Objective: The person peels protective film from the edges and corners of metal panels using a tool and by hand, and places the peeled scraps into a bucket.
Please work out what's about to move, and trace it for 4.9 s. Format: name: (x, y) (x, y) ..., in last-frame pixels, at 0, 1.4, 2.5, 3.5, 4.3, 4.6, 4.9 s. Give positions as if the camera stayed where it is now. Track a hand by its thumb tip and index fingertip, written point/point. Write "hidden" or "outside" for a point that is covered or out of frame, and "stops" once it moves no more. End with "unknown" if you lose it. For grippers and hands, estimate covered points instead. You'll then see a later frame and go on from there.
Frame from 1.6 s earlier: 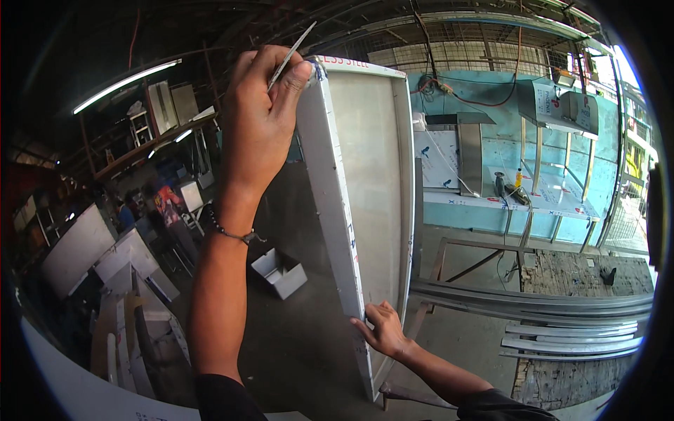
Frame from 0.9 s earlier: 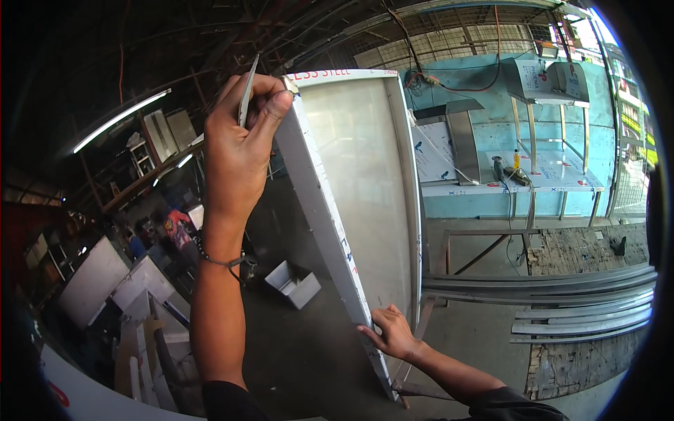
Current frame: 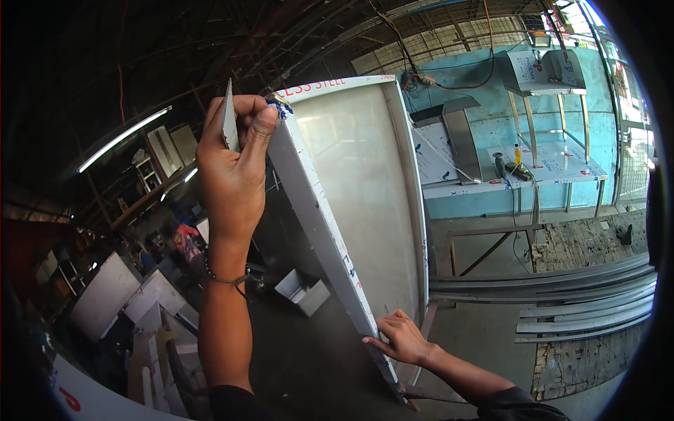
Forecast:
pointed metal scraper blade: (230, 118) (236, 126) (253, 171) (266, 174) (251, 154) (257, 147) (269, 157)
protective film strips: (280, 106) (287, 112) (290, 128) (293, 151) (297, 145) (293, 175) (296, 178)
left hand: (284, 110)/(272, 116) (287, 114)/(277, 118) (301, 142)/(281, 135) (296, 160)/(281, 154) (282, 143)/(275, 140) (271, 147)/(265, 162) (281, 159)/(272, 167)
right hand: (366, 341)/(373, 329) (324, 127)/(319, 103) (334, 130)/(325, 111) (327, 169)/(310, 142) (325, 169)/(317, 145) (324, 170)/(312, 146) (325, 177)/(315, 162)

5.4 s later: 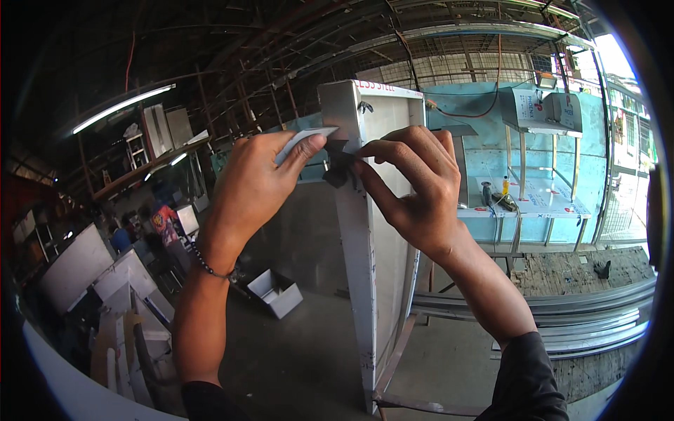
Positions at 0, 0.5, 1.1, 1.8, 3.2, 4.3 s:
pointed metal scraper blade: (305, 140) (313, 139) (309, 138) (315, 145) (343, 195) (332, 196)
protective film strips: (339, 164) (339, 165) (338, 164) (338, 164) (366, 193) (365, 204)
left hand: (326, 140)/(307, 149) (328, 138)/(307, 144) (331, 140)/(308, 149) (336, 143)/(304, 163) (362, 213)/(364, 198) (370, 208)/(367, 229)
right hand: (365, 165)/(368, 157) (368, 166)/(373, 158) (372, 165)/(380, 156) (377, 161)/(382, 149) (392, 191)/(387, 180) (387, 237)/(379, 228)

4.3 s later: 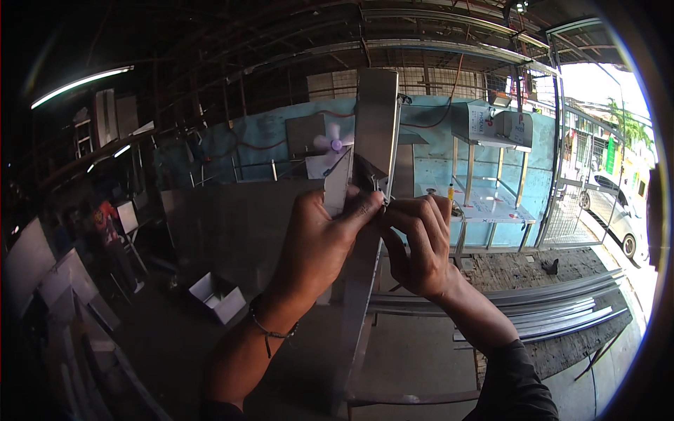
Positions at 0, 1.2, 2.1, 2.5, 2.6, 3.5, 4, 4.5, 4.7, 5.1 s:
pointed metal scraper blade: (338, 182) (361, 283) (299, 304) (285, 311) (289, 308) (319, 277) (306, 287) (295, 295) (295, 301) (297, 303)
protective film strips: (375, 192) (371, 261) (347, 316) (318, 321) (323, 317) (357, 281) (359, 280) (347, 292) (347, 300) (342, 309)
left hand: (380, 195)/(371, 218) (383, 275)/(371, 280) (329, 302)/(332, 300) (308, 306)/(311, 304) (309, 301)/(311, 301) (351, 284)/(344, 280) (349, 280)/(338, 279) (329, 292)/(320, 293) (329, 298)/(318, 300) (329, 302)/(320, 301)
right hand: (385, 227)/(386, 217) (382, 216)/(375, 197) (384, 294)/(387, 274) (385, 237)/(377, 222) (385, 240)/(377, 224) (363, 309)/(367, 274) (373, 282)/(382, 262) (378, 224)/(372, 221) (379, 225)/(372, 222) (390, 180)/(394, 172)

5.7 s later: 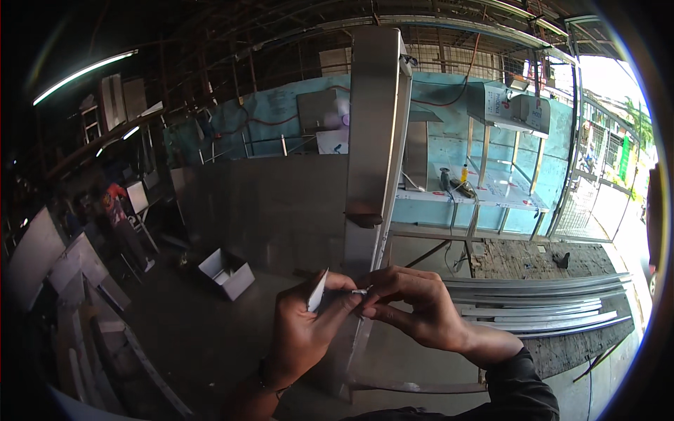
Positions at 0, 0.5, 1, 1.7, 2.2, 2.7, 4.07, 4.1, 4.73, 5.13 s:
pointed metal scraper blade: (317, 292) (326, 303) (278, 315) (278, 347) (269, 360) (282, 334) outside outside outside outside
protective film strips: (359, 294) (351, 289) (386, 220) (409, 254) (403, 303) (375, 345) (334, 404) (331, 408) outside outside
left hand: (358, 297)/(351, 288) (364, 299)/(357, 288) (295, 310)/(298, 316) (286, 345)/(286, 349) (286, 348)/(287, 352) (287, 334)/(289, 338) outside outside outside outside
right hand: (368, 318)/(371, 301) (367, 293)/(380, 275) (402, 234)/(400, 210) (418, 265)/(410, 261) (399, 322)/(395, 325) (363, 371)/(358, 366) outside outside (345, 420)/(342, 416) outside

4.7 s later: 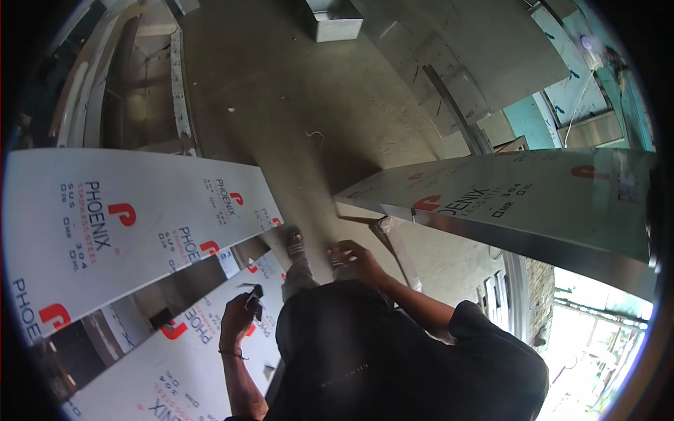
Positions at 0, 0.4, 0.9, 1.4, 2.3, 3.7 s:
pointed metal scraper blade: (250, 298) (291, 294) hidden hidden hidden hidden
protective film strips: (255, 298) (305, 281) (315, 264) (297, 316) (320, 413) outside
left hand: (253, 297)/(253, 299) (313, 298)/(307, 294) (316, 285)/(306, 270) (292, 334)/(282, 323) (324, 416)/(313, 413) outside
right hand: (337, 256)/(336, 246) (321, 289)/(302, 269) (328, 241)/(309, 252) (293, 298)/(313, 308) (313, 410)/(319, 409) (290, 417)/(289, 416)

